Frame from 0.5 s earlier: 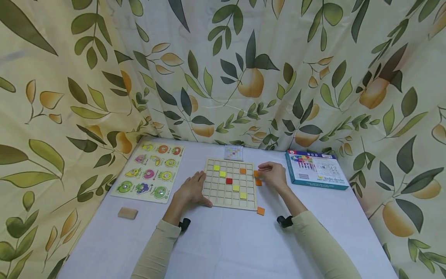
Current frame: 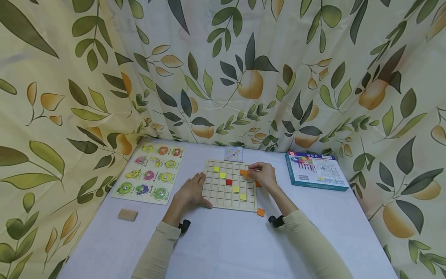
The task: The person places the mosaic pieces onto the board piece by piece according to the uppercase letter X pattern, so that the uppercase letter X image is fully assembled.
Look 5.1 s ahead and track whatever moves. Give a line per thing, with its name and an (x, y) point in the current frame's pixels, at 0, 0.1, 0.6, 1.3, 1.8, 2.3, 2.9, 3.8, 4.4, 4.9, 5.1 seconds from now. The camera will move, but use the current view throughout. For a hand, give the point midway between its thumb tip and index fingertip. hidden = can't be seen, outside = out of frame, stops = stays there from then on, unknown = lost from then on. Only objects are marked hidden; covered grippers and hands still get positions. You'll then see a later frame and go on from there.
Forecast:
orange square mosaic tile: (246, 174) (244, 174) (237, 176) stops
orange square mosaic tile: (258, 184) (258, 184) (258, 184) (258, 184) (258, 184) (258, 184) (259, 184) (256, 181) (242, 180) (229, 183) (227, 185)
right hand: (256, 170) (254, 171) (247, 172) (245, 174) (250, 173) (263, 175) (266, 182) (265, 177) (251, 177) (239, 179) (235, 180)

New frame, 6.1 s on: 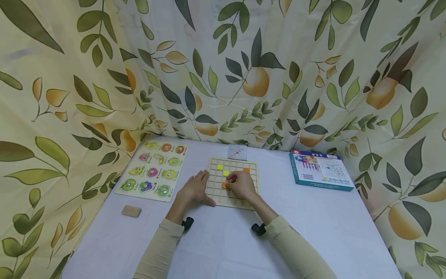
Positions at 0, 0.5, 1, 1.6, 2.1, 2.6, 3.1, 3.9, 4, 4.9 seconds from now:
orange square mosaic tile: (264, 211) (264, 211) (264, 211) (264, 211) (264, 211) (265, 211) (266, 212) (258, 198) (255, 197) (230, 187)
right hand: (234, 182) (234, 182) (237, 180) (255, 181) (267, 195) (273, 208) (273, 210) (267, 193) (264, 191) (240, 183)

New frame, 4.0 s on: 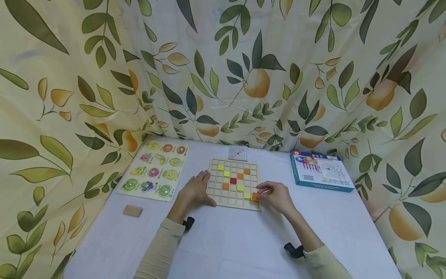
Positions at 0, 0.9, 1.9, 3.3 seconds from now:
orange square mosaic tile: (255, 197) (231, 187) (218, 190) (218, 192)
right hand: (265, 192) (241, 184) (227, 186) (231, 187)

